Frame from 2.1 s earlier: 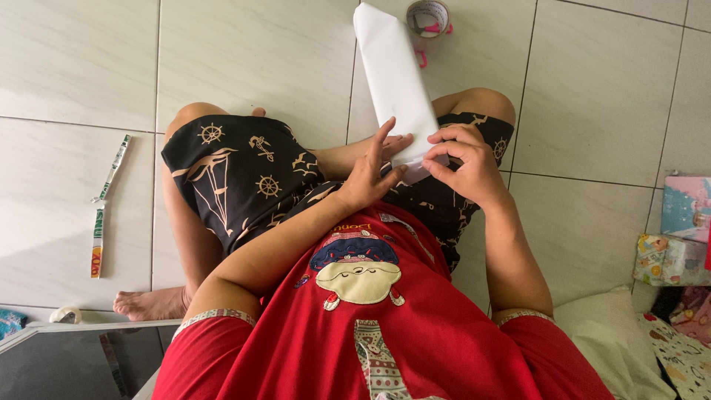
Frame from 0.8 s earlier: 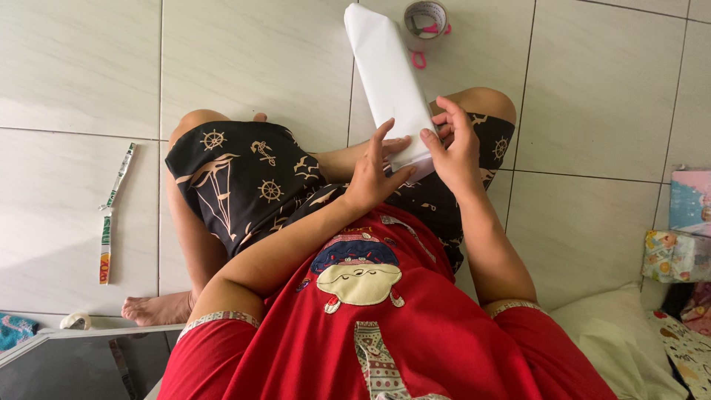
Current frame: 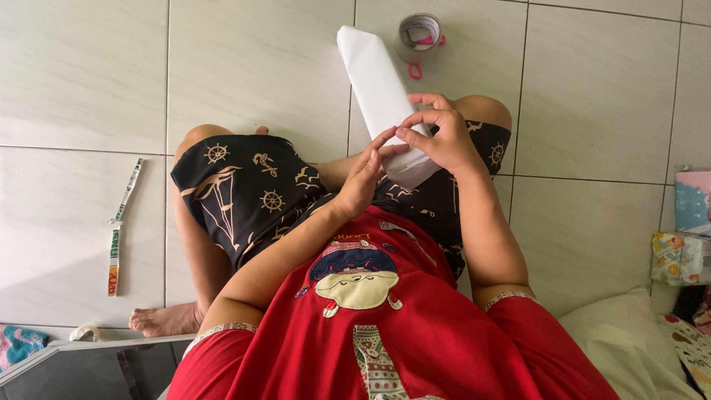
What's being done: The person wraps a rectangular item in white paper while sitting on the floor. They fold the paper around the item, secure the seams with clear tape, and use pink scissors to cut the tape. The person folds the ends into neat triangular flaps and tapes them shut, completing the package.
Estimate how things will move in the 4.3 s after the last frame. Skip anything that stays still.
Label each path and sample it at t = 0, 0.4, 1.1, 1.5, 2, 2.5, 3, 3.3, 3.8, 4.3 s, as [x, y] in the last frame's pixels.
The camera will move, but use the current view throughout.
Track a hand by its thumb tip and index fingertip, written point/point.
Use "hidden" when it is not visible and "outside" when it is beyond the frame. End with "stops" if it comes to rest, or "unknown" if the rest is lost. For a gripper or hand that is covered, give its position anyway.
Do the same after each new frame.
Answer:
left hand: [372, 150]/[394, 130] [388, 171]/[353, 128] [383, 168]/[373, 136] [404, 168]/[397, 140] [403, 169]/[404, 147] [402, 169]/[403, 147] [398, 168]/[400, 147] [398, 170]/[399, 147] [397, 169]/[397, 148] [404, 172]/[399, 147]
right hand: [398, 135]/[403, 127] [457, 125]/[466, 99] [395, 170]/[434, 121] [434, 165]/[433, 158] [423, 171]/[424, 166] [422, 168]/[425, 164] [420, 159]/[458, 129] [413, 164]/[423, 134] [408, 152]/[420, 136] [419, 172]/[424, 134]

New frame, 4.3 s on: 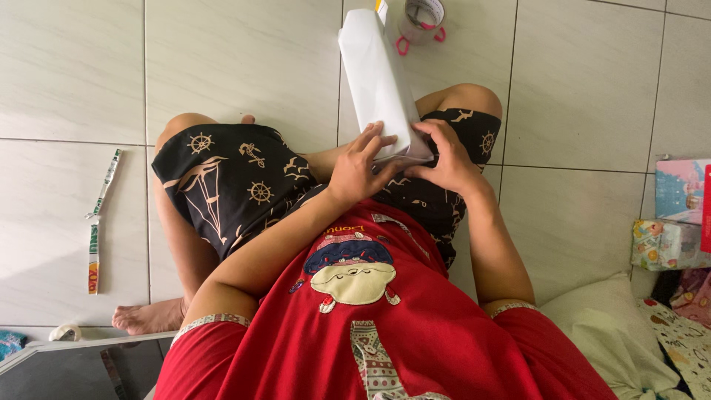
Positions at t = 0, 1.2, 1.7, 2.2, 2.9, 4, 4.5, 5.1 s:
white paper-wrapped box: [381, 84] [355, 36] [323, 72] [321, 65] [360, 45] [351, 48] [360, 71] [364, 89]
left hand: [397, 165]/[392, 139] [321, 118]/[291, 63] [319, 126]/[304, 84] [286, 70]/[285, 40] [355, 94]/[331, 33] [349, 97]/[348, 57] [337, 43]/[347, 46] [356, 75]/[351, 64]
right hand: [412, 165]/[417, 126] [341, 120]/[347, 91] [343, 135]/[362, 80] [346, 107]/[355, 70] [357, 71]/[355, 45] [364, 63]/[362, 53] [369, 73]/[370, 55] [374, 78]/[379, 68]

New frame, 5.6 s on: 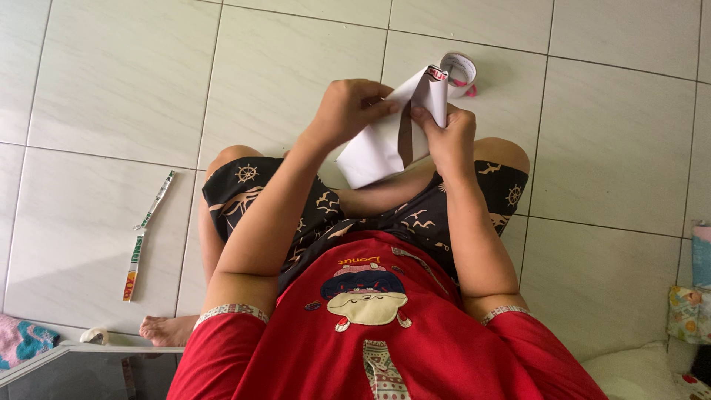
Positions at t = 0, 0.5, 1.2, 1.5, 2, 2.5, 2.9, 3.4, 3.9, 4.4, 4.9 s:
white paper-wrapped box: [394, 131] [389, 135] [405, 116] [383, 127] [379, 134] [401, 139] [410, 145] [421, 148] [424, 152] [400, 139] [399, 133]
left hand: [394, 109]/[389, 98] [398, 104]/[387, 97] [391, 134]/[387, 109] [378, 107]/[360, 88] [383, 101]/[378, 109] [390, 128]/[397, 110] [397, 126]/[412, 105] [403, 133]/[416, 121] [406, 147]/[415, 136] [393, 129]/[398, 101] [392, 125]/[390, 97]
right hand: [413, 107]/[414, 110] [414, 104]/[422, 107] [419, 111]/[425, 89] [401, 123]/[410, 91] [401, 138]/[408, 117] [426, 127]/[449, 96] [429, 118]/[429, 96] [445, 125]/[452, 115] [446, 135]/[446, 127] [410, 121]/[424, 108] [411, 130]/[424, 135]

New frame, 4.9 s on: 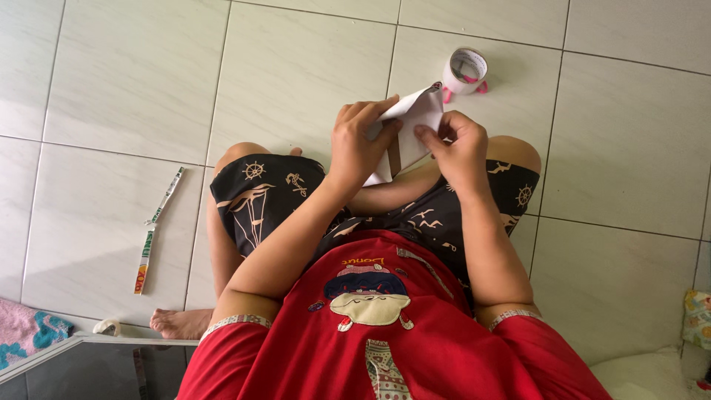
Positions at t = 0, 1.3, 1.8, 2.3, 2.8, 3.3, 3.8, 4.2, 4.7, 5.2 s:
white paper-wrapped box: [405, 131] [402, 140] [408, 152] [394, 155] [395, 161] [395, 143] [389, 135] [386, 127] [378, 136] [383, 143]
left hand: [398, 123]/[396, 95] [388, 156]/[394, 141] [390, 177]/[406, 150] [392, 144]/[407, 93] [394, 156]/[407, 136] [389, 136]/[394, 116] [394, 143]/[393, 111] [389, 130]/[378, 98] [380, 124]/[378, 98] [385, 130]/[388, 118]
right hand: [418, 128]/[431, 133] [418, 155]/[415, 115] [444, 159]/[432, 155] [412, 151]/[417, 111] [443, 141]/[421, 139] [408, 125]/[412, 109] [397, 131]/[403, 115] [403, 116]/[418, 100] [399, 135]/[404, 138] [399, 151]/[405, 152]

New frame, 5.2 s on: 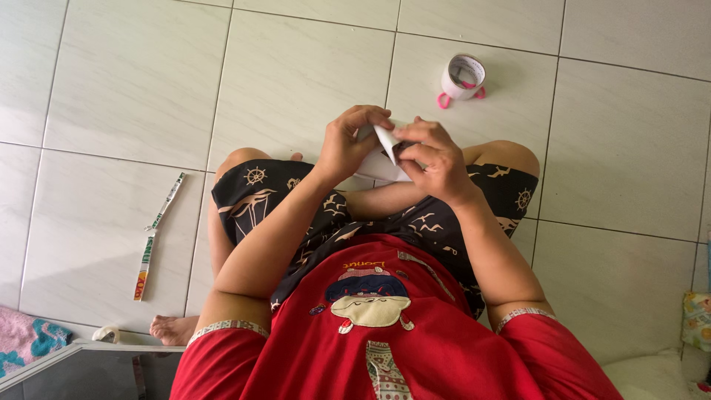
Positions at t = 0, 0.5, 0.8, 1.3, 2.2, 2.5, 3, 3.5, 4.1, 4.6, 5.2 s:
white paper-wrapped box: [382, 150] [383, 151] [385, 148] [377, 146] [374, 154] [381, 157] [373, 131] [377, 134] [390, 148] [380, 144] [393, 145]
left hand: [384, 137]/[387, 125] [377, 139]/[383, 134] [384, 177]/[383, 115] [379, 154]/[368, 113] [393, 186]/[371, 119] [389, 183]/[374, 102] [373, 146]/[371, 131] [362, 144]/[362, 144] [374, 144]/[376, 154] [379, 102]/[369, 94] [392, 152]/[387, 137]
right hand: [397, 157]/[404, 158] [395, 171]/[390, 136] [387, 167]/[388, 135] [394, 183]/[402, 128] [382, 160]/[380, 147] [396, 146]/[380, 147] [384, 128]/[381, 122] [392, 162]/[379, 145] [391, 143]/[388, 130] [399, 128]/[403, 125] [397, 127]/[407, 127]

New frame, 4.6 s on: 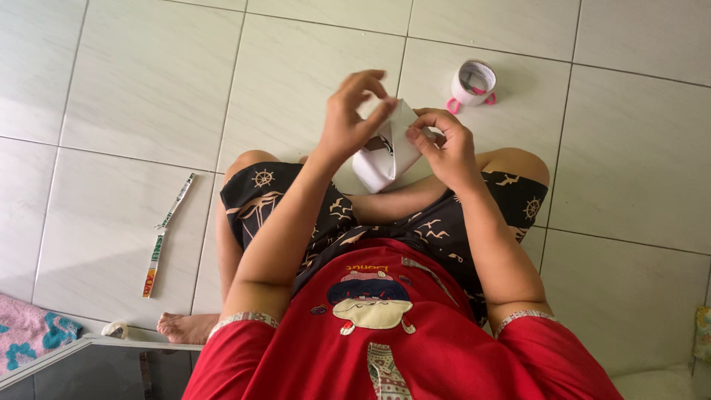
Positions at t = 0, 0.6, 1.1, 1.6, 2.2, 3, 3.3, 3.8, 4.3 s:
white paper-wrapped box: [389, 147] [402, 148] [394, 151] [404, 155] [402, 154] [395, 153] [393, 157] [394, 154] [388, 151]
left hand: [390, 105]/[380, 97] [401, 155]/[396, 140] [395, 148]/[372, 110] [401, 156]/[388, 142] [395, 148]/[383, 118] [390, 151]/[361, 119] [403, 178]/[353, 127] [395, 162]/[377, 124] [402, 168]/[350, 124]
right hand: [408, 131]/[412, 128] [407, 131]/[416, 130] [397, 130]/[407, 128] [411, 141]/[412, 129] [401, 144]/[397, 119] [398, 153]/[394, 124] [397, 143]/[394, 123] [398, 149]/[395, 123] [396, 136]/[392, 118]

